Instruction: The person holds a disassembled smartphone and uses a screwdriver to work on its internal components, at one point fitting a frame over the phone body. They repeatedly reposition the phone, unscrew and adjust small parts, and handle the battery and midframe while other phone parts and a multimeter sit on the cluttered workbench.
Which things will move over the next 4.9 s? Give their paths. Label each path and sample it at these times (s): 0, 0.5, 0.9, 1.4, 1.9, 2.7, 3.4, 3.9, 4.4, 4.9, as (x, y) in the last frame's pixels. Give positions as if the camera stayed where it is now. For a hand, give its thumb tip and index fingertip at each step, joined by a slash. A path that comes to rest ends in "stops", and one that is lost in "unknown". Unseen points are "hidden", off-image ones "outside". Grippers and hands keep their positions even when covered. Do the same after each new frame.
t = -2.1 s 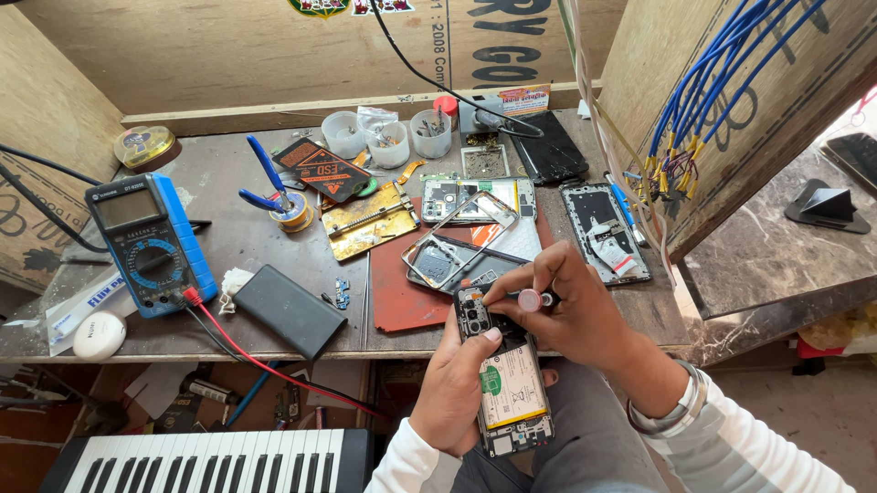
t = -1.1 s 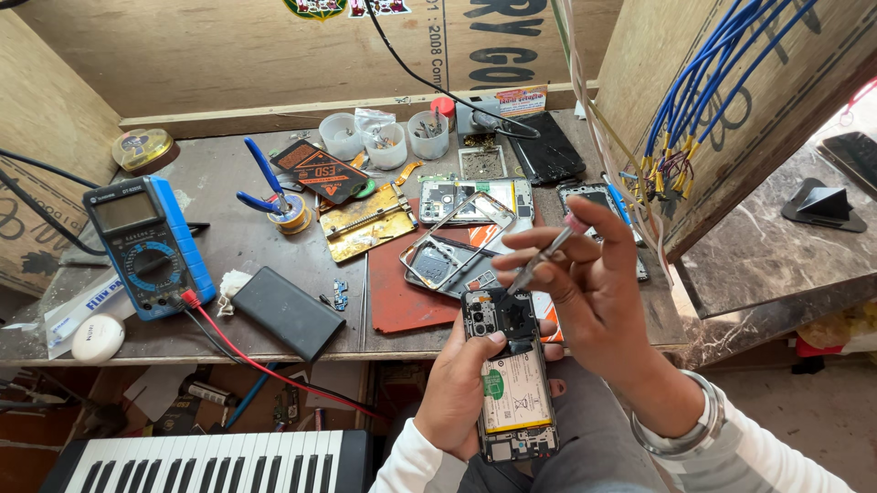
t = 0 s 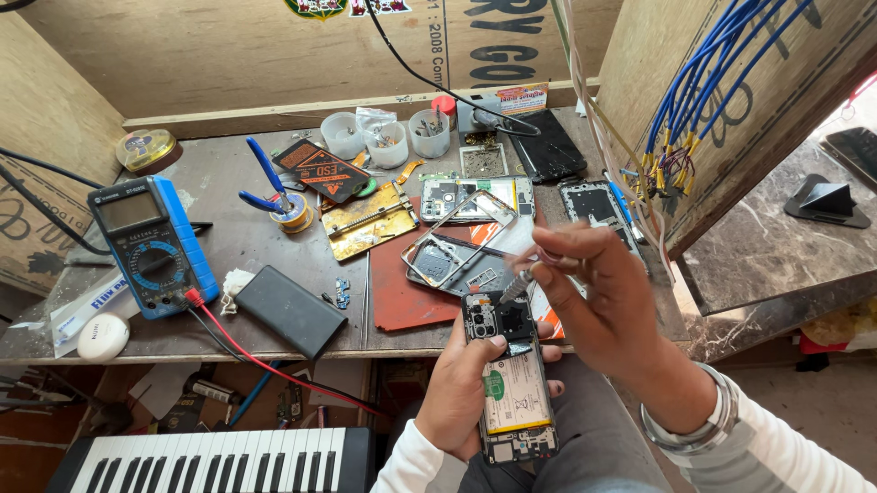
opened smartphone with exposed battery: (511, 378) (511, 380) (495, 378) (406, 326) (424, 307) (434, 298) (435, 301) stops
precision screwdriver with pink cap: (522, 277) (526, 279) (568, 247) (505, 284) (490, 291) (514, 341) (510, 341) (529, 308) (533, 343) (522, 332)
left hand: (498, 340)/(508, 300) (499, 344)/(509, 299) (473, 334)/(495, 299) (363, 329)/(401, 268) (376, 308)/(409, 260) (463, 358)/(432, 263) (461, 344)/(434, 269) (464, 353)/(445, 265) (466, 355)/(445, 270) (463, 352)/(437, 275)
right hand: (542, 275)/(547, 243) (533, 306)/(556, 257) (595, 232)/(598, 194) (497, 305)/(479, 272) (487, 307)/(468, 280) (489, 360)/(520, 316) (491, 349)/(514, 322) (527, 316)/(549, 254) (499, 354)/(547, 306) (519, 329)/(522, 299)

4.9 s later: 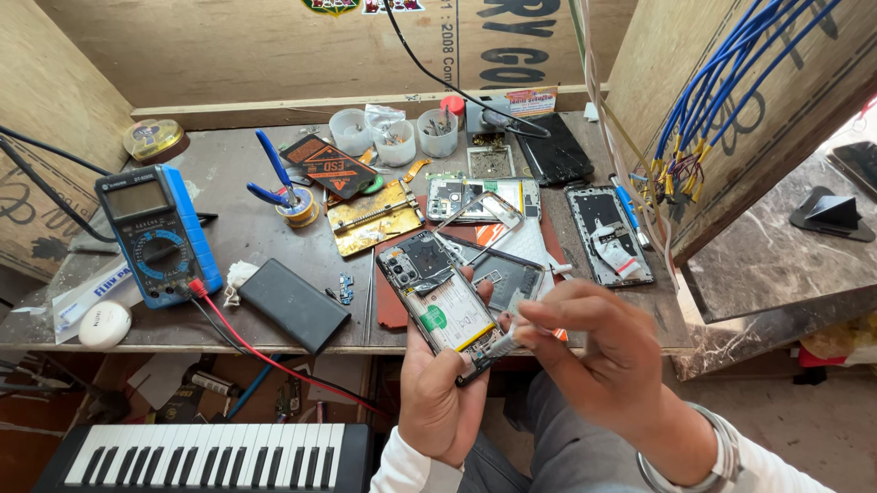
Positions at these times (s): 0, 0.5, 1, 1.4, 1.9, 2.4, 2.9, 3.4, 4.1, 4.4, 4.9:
opened smartphone with exposed battery: (443, 303) (441, 305) (442, 304) (435, 310) (426, 318) (403, 314) (406, 319) (399, 320) (404, 314) (423, 303) (428, 309)
precision screwdriver with pink cap: (525, 333) (527, 338) (517, 323) (578, 284) (573, 271) (497, 281) (487, 280) (519, 225) (546, 247) (523, 289) (526, 310)
hollow silver phone midframe: (469, 237) (469, 237) (469, 237) (469, 237) (469, 237) (469, 237) (469, 237) (465, 236) (456, 229) (433, 296) (428, 311)
left hand: (464, 351)/(441, 274) (463, 350)/(438, 273) (465, 350)/(452, 273) (430, 354)/(428, 261) (390, 333)/(417, 262) (353, 322)/(395, 267) (356, 325)/(395, 274) (348, 326)/(390, 276) (357, 321)/(398, 270) (372, 318)/(417, 268) (439, 355)/(417, 269)
right hand: (522, 330)/(527, 300) (519, 326)/(544, 305) (512, 339)/(529, 279) (593, 272)/(585, 214) (580, 263)/(595, 199) (490, 301)/(466, 258) (493, 300)/(466, 263) (522, 238)/(510, 222) (536, 269)/(521, 272) (506, 313)/(493, 316) (493, 335)/(486, 320)

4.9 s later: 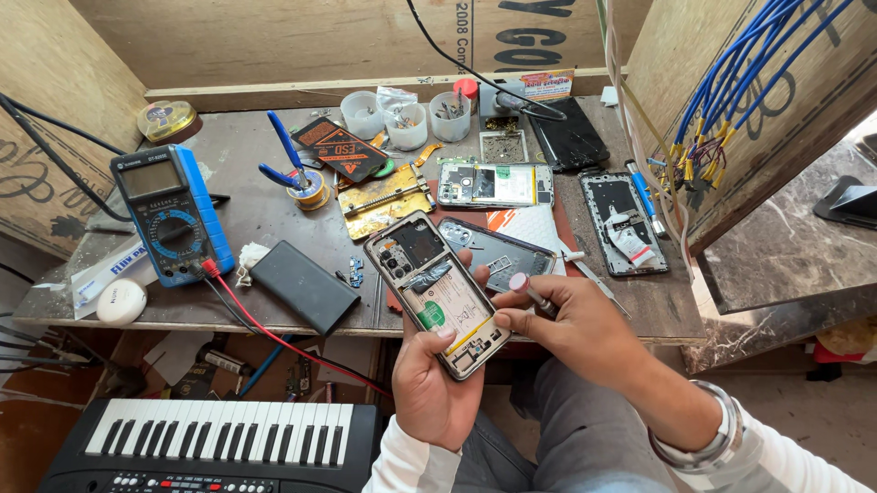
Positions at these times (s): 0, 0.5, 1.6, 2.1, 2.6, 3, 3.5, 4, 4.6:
opened smartphone with exposed battery: (437, 294) (440, 299) (435, 301) (431, 300) (431, 301) (423, 301) (404, 255) (418, 246) (421, 247)
precision screwdriver with pink cap: (536, 297) (541, 312) (573, 303) (644, 230) (635, 246) (622, 215) (566, 223) (502, 273) (502, 265)
hollow silver phone midframe: (437, 294) (441, 299) (472, 280) (542, 193) (526, 193) (548, 172) (527, 197) stops
left hand: (448, 340)/(427, 254) (449, 348)/(425, 252) (394, 371)/(426, 253) (363, 330)/(423, 252) (369, 326)/(418, 253) (379, 320)/(412, 255) (365, 262)/(400, 211) (371, 241)/(417, 204) (381, 241)/(423, 206)
right hand: (501, 322)/(495, 307) (507, 331)/(501, 316) (558, 330)/(546, 328) (610, 248)/(607, 237) (603, 261)/(596, 249) (593, 221)/(601, 210) (548, 231)/(552, 217) (498, 288)/(481, 267) (479, 286)/(502, 246)

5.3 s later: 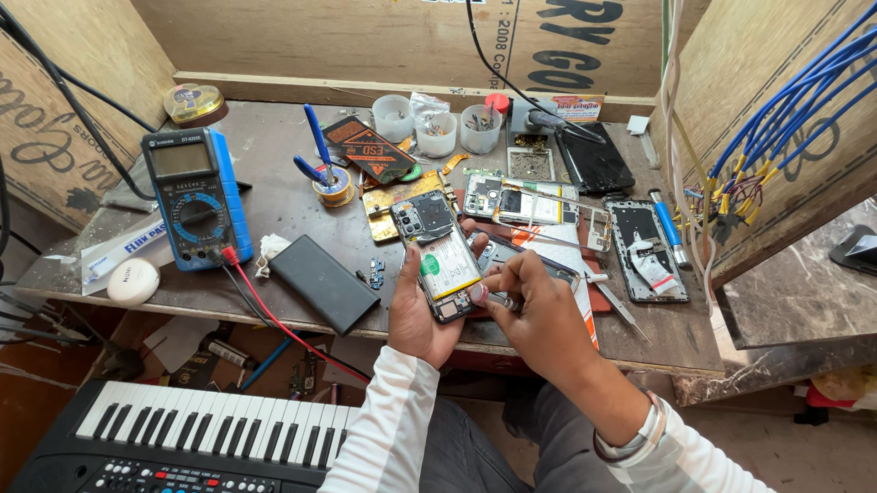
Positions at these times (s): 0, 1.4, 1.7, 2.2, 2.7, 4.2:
precision screwdriver with pink cap: (497, 296) (518, 253) (505, 267) (501, 253) (498, 256) (540, 233)
left hand: (405, 245)/(446, 215) (436, 270)/(447, 218) (438, 271)/(444, 218) (437, 269)/(443, 216) (437, 270)/(443, 218) (428, 269)/(438, 219)
right hand: (481, 298)/(511, 284) (504, 268)/(548, 217) (497, 287)/(508, 262) (498, 290)/(523, 257) (496, 290)/(522, 259) (522, 263)/(555, 198)

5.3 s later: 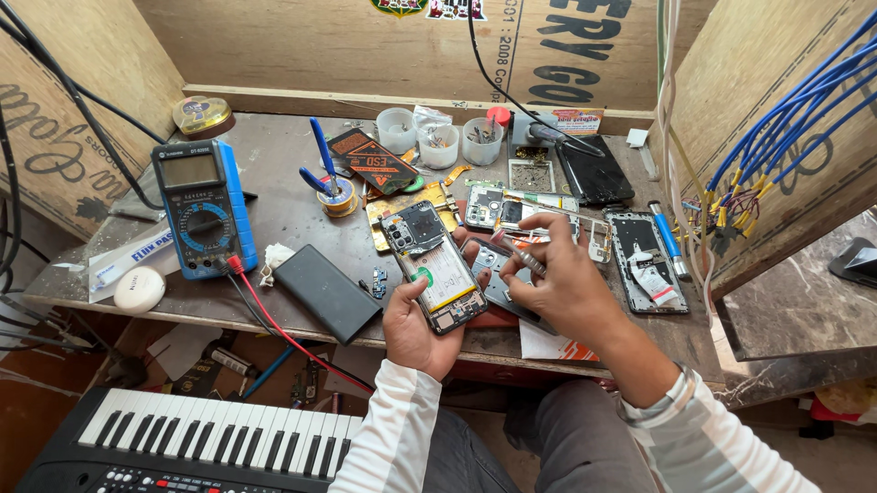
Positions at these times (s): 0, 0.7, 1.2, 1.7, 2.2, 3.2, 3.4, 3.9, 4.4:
precision screwdriver with pink cap: (521, 255) (510, 272) (510, 270) (521, 254) (520, 254) (522, 254) (521, 255) (501, 261) (507, 268)
right hand: (506, 276)/(522, 223) (488, 290)/(518, 264) (499, 285)/(516, 264) (519, 262)/(560, 201) (518, 264)/(556, 204) (520, 263)/(558, 204) (519, 263)/(557, 205) (490, 280)/(511, 227) (494, 271)/(513, 256)

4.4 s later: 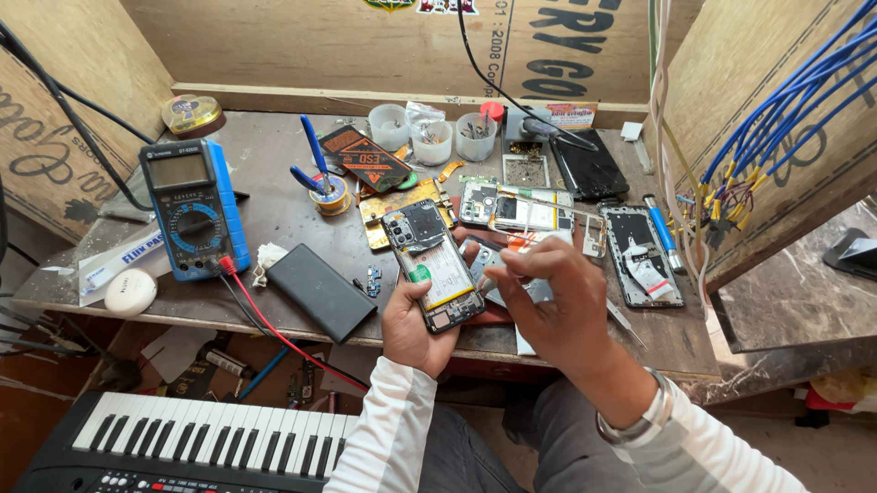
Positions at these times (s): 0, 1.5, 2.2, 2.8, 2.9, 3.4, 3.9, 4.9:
opened smartphone with exposed battery: (433, 264) (434, 265) (425, 284) (458, 295) (464, 298) (469, 303) stops
precision screwdriver with pink cap: (502, 264) (497, 258) (494, 262) (533, 221) (527, 216) (504, 215) (504, 214) (492, 211)
left hand: (426, 283)/(435, 226) (427, 282)/(441, 225) (356, 269)/(427, 230) (447, 274)/(457, 235) (455, 273)/(475, 239) (456, 265)/(486, 242) (463, 266)/(486, 241) (466, 268)/(482, 241)
right hand: (489, 268)/(508, 252) (492, 269)/(511, 217) (489, 282)/(470, 245) (503, 238)/(540, 203) (501, 228)/(534, 200) (483, 231)/(505, 207) (484, 231)/(506, 207) (478, 240)/(473, 189)

